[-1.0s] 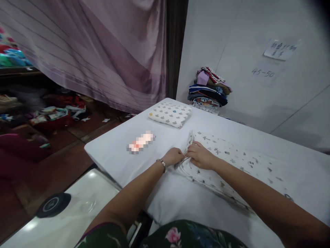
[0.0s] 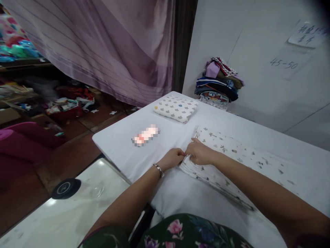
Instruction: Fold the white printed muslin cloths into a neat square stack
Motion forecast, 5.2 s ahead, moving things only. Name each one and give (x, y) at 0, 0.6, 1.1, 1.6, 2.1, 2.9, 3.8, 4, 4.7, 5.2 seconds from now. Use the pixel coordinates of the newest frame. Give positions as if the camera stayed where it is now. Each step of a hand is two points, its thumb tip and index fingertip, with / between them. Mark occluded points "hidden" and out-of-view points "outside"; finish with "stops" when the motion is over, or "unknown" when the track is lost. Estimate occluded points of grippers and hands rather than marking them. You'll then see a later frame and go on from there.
white muslin cloth with small mixed prints: (236, 160) (238, 165) (241, 172) (242, 174) (243, 175) (247, 178) (250, 179) (250, 180) (251, 179) (253, 181)
left hand: (183, 158)/(184, 159) (181, 169)/(179, 168) (182, 168)/(181, 167) (182, 168)/(181, 167) (183, 168)/(181, 166) (182, 168)/(182, 163) (184, 166)/(183, 170) (186, 167)/(185, 170) (183, 167)/(182, 170) (188, 166)/(185, 169)
right hand: (193, 158)/(187, 159) (186, 167)/(190, 164) (190, 164)/(191, 168) (187, 168)/(189, 169) (186, 169)/(188, 171) (190, 167)/(190, 169) (190, 167)/(189, 168) (189, 170)/(188, 169) (192, 168)/(189, 165) (190, 169)/(187, 168)

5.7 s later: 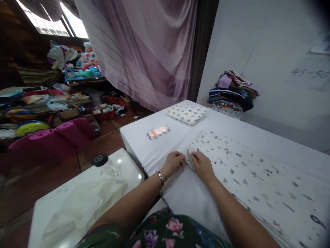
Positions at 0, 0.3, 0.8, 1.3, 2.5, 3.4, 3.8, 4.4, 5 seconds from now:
white muslin cloth with small mixed prints: (246, 176) (247, 175) (246, 174) (246, 174) (245, 174) (241, 170) (241, 169) (241, 170) (238, 169)
left hand: (185, 156)/(185, 159) (187, 155)/(187, 158) (185, 158)/(182, 157) (186, 157)/(185, 155) (192, 152)/(187, 151) (189, 152)/(186, 149) (189, 152)/(188, 149) (191, 153)/(189, 149) (189, 152)/(186, 148)
right hand: (191, 157)/(189, 158) (189, 159)/(188, 158) (197, 153)/(195, 151) (195, 156)/(193, 152) (193, 163)/(187, 158) outside outside outside outside

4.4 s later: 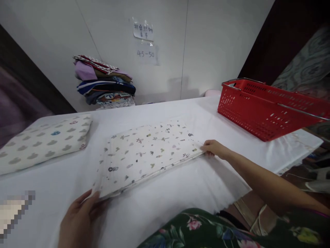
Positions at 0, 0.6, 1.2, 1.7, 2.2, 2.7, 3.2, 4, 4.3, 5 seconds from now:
white muslin cloth with small mixed prints: (154, 152) (153, 152) (149, 147) (149, 99) (139, 88) (152, 137) (157, 149) (142, 155) (142, 168) (138, 171)
left hand: (99, 193)/(95, 190) (96, 195)/(91, 192) (85, 176)/(83, 171) (32, 88)/(37, 87) (44, 71)/(39, 68) (100, 172)/(96, 169) (100, 206)/(95, 199) (98, 213)/(94, 212) (101, 210)/(96, 211) (100, 212)/(97, 212)
right hand: (201, 147)/(205, 149) (200, 153)/(205, 155) (195, 134)/(195, 127) (196, 75)/(191, 74) (183, 74)/(180, 72) (193, 135)/(192, 133) unknown

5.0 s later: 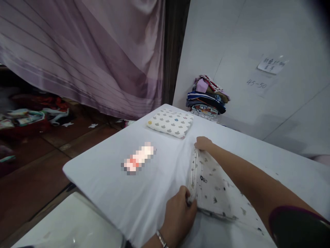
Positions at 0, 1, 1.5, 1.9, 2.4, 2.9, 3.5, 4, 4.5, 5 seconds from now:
white muslin cloth with small mixed prints: (226, 196) (227, 196) (247, 183) stops
left hand: (192, 202)/(189, 199) (191, 201)/(189, 198) (194, 202)/(192, 192) (196, 160)/(192, 159) (197, 158)/(199, 157) (196, 150)/(196, 152) (194, 150)/(196, 152) (197, 151)/(195, 151) (196, 152)/(194, 152) (195, 158)/(193, 160)
right hand: (197, 146)/(197, 144) (192, 141)/(194, 142) (192, 163)/(195, 152) (201, 154)/(199, 152) (201, 153)/(201, 155) (201, 152)/(202, 154) (201, 152)/(200, 154) stops

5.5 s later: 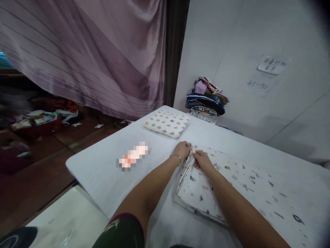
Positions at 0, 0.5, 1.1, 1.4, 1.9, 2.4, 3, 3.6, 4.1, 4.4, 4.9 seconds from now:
white muslin cloth with small mixed prints: (236, 184) (236, 184) (236, 184) (236, 184) (235, 183) (234, 186) (224, 182) (235, 189) (235, 189) (246, 196) (242, 192)
left hand: (189, 147)/(189, 148) (190, 147)/(189, 147) (189, 143)/(189, 148) (191, 145)/(188, 145) (191, 146)/(189, 144) (192, 143)/(188, 145) (194, 143)/(191, 143) (195, 146)/(188, 143) (197, 168)/(195, 159) (207, 218)/(209, 207) (213, 213)/(214, 209)
right hand: (193, 154)/(192, 155) (193, 154)/(192, 154) (192, 153)/(191, 151) (192, 154)/(192, 148) (192, 156)/(189, 151) (191, 166)/(187, 156) (251, 173)/(252, 165) (273, 190)/(272, 180) (309, 231)/(299, 216) outside (278, 247)/(264, 235)

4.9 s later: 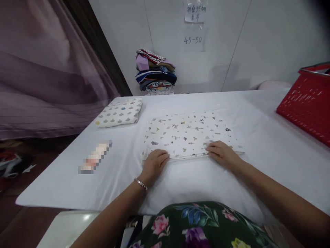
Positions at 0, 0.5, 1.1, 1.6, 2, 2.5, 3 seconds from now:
left hand: (168, 159)/(170, 156) (167, 159)/(169, 156) (170, 163)/(172, 156) (167, 158)/(169, 153) (159, 154)/(166, 148) (158, 158)/(165, 152) (158, 160)/(166, 154)

